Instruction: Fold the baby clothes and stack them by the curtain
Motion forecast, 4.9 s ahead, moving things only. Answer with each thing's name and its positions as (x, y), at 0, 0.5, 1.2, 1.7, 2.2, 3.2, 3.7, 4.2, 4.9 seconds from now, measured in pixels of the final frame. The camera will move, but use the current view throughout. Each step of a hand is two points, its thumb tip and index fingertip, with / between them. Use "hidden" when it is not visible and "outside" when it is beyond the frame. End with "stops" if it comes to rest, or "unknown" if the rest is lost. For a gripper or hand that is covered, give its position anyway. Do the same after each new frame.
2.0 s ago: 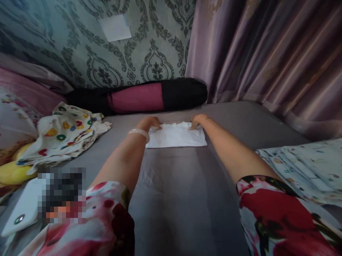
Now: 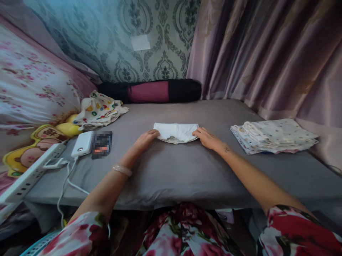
left hand: (151, 140)/(161, 136) (165, 129)/(170, 125) (176, 130)/(175, 125) (170, 128)/(165, 125) (163, 127)/(160, 123) (172, 127)/(170, 123) (174, 131)/(172, 126) (173, 132)/(175, 128) (159, 128)/(163, 125)
right hand: (202, 137)/(192, 137) (187, 128)/(183, 126) (178, 131)/(177, 125) (185, 129)/(188, 125) (190, 129)/(194, 124) (183, 129)/(184, 123) (182, 130)/(183, 125) (177, 130)/(177, 125) (169, 129)/(171, 125)

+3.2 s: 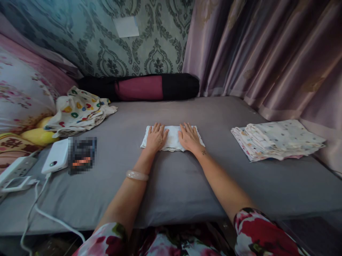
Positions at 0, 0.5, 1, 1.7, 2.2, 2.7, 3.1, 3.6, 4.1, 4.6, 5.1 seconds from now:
left hand: (167, 131)/(165, 126) (170, 135)/(167, 129) (168, 137)/(170, 131) (152, 132)/(157, 128) (142, 130)/(145, 126) (139, 131)/(142, 127) (138, 132)/(141, 128) (144, 130)/(147, 127) (163, 135)/(166, 132) (166, 135)/(166, 130) (169, 137)/(166, 130)
right hand: (180, 132)/(181, 125) (179, 134)/(180, 128) (172, 134)/(173, 128) (164, 133)/(166, 128) (156, 133)/(159, 127) (154, 134)/(157, 128) (146, 134)/(148, 127) (150, 133)/(151, 127) (165, 134)/(165, 128) (171, 132)/(172, 125) (172, 132)/(174, 127)

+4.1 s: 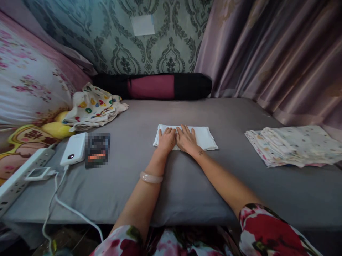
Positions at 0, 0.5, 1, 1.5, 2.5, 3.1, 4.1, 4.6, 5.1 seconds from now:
white baby garment: (185, 137) (185, 137) (185, 137) (185, 137) (185, 137) (188, 139) (187, 139) (199, 132) (280, 128)
left hand: (175, 134)/(178, 132) (178, 135)/(177, 130) (181, 137)/(177, 129) (186, 142)/(177, 129) (186, 144)/(177, 130) (169, 134)/(168, 129) (165, 132)/(162, 133) (177, 123)/(173, 124) (234, 119)/(228, 124)
right hand: (178, 134)/(177, 127) (183, 132)/(184, 125) (185, 132)/(186, 127) (189, 135)/(191, 128) (196, 134)/(198, 129) (211, 133)/(209, 134) unknown

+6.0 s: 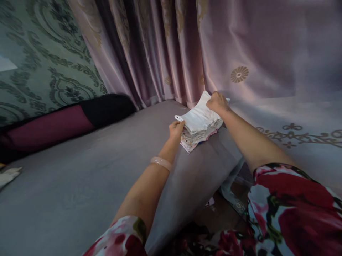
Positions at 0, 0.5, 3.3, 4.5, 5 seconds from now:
left hand: (184, 121)/(183, 125) (188, 125)/(184, 130) (104, 165)/(106, 157) unknown
right hand: (210, 102)/(212, 98) (209, 111)/(211, 106) (121, 153)/(122, 148) (116, 155)/(121, 148) (117, 155)/(121, 148)

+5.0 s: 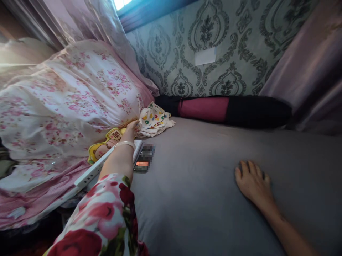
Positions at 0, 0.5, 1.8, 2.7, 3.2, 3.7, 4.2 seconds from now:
baby shirt with colorful letter print: (153, 117) (160, 116) (218, 149) (293, 184) (273, 161) (248, 183) (242, 183)
left hand: (143, 118)/(140, 121) (157, 103)/(159, 101) (255, 147)/(248, 131) (273, 158)/(257, 140) (273, 144)/(250, 114) (257, 161)/(256, 146) (266, 160)/(268, 150)
right hand: (239, 169)/(242, 163) (239, 169)/(242, 162) (241, 167)/(237, 167) outside outside (317, 188)/(319, 186) (273, 164)/(264, 161)

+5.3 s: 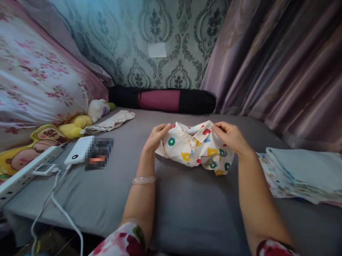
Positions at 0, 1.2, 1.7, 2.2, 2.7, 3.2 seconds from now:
baby shirt with colorful letter print: (194, 147) (193, 111) (197, 124) (189, 114) (199, 112) (199, 127)
left hand: (172, 125)/(174, 129) (167, 63)/(169, 66) (166, 66)/(168, 65) (165, 63)/(168, 65) (155, 46)/(160, 48) unknown
right hand: (212, 127)/(210, 129) (260, 66)/(250, 71) (237, 66)/(234, 73) (241, 59)/(232, 69) (272, 42)/(254, 47) unknown

